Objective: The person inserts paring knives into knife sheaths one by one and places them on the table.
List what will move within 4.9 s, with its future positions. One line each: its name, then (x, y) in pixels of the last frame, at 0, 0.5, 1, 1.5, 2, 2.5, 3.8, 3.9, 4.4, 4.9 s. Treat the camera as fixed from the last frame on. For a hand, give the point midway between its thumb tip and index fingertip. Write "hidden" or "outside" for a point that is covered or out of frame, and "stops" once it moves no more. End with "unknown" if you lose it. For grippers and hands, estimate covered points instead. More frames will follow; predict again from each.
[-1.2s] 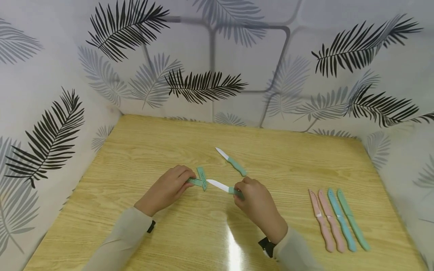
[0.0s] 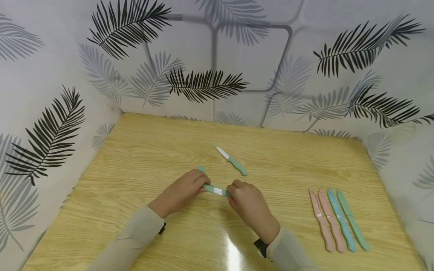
green paring knife: (224, 193) (222, 194) (231, 194) (285, 200) (366, 224) (370, 223) (362, 219) stops
green knife sheath: (205, 187) (209, 190) (217, 187) (272, 187) (355, 204) (359, 205) (354, 204) stops
green knife sheath: (201, 170) (201, 170) (201, 170) (201, 170) (201, 170) (201, 170) (205, 177) (206, 177) (206, 177) (210, 172)
left hand: (210, 184) (214, 187) (216, 177) (202, 172) (200, 170) (198, 172) (209, 177) (209, 177) (208, 178) (211, 172)
right hand: (229, 191) (228, 192) (236, 194) (283, 198) (357, 221) (360, 221) (357, 210) (354, 204) (336, 199) (319, 198)

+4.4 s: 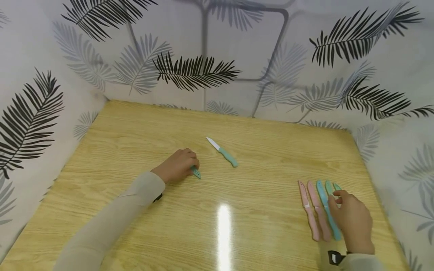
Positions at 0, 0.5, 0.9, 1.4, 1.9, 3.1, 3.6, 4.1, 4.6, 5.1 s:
green paring knife: (222, 151) (222, 151) (222, 151) (222, 151) (222, 151) (221, 152) (222, 152) (222, 152) (224, 154) (226, 161)
green knife sheath: (195, 171) (199, 166) (193, 157) (182, 155) (177, 158) (159, 176) (157, 177) (160, 177) (163, 177) (167, 176)
left hand: (199, 170) (202, 164) (198, 156) (190, 154) (183, 156) (168, 171) (168, 173) (170, 173) (172, 173) (176, 170)
right hand: (324, 191) (308, 190) (298, 187) (289, 180) (279, 176) (224, 155) (221, 153) (223, 154) (225, 156) (229, 162)

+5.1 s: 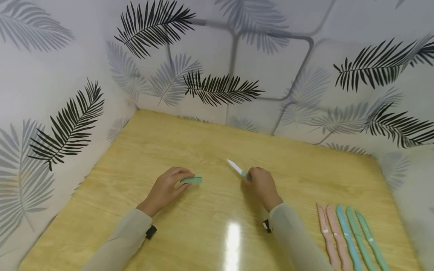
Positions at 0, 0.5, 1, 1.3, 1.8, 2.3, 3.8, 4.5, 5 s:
green paring knife: (243, 174) (242, 178) (245, 189) (241, 191) (238, 191) (240, 193) (238, 198) (274, 204) hidden
green knife sheath: (191, 181) (188, 174) (190, 175) (194, 176) (199, 176) (203, 178) (218, 194) (257, 192) hidden
left hand: (196, 177) (193, 172) (195, 172) (198, 174) (202, 174) (206, 175) (220, 185) (228, 181) (212, 182)
right hand: (246, 176) (245, 180) (248, 188) (245, 190) (241, 191) (243, 192) (240, 194) (275, 202) unknown

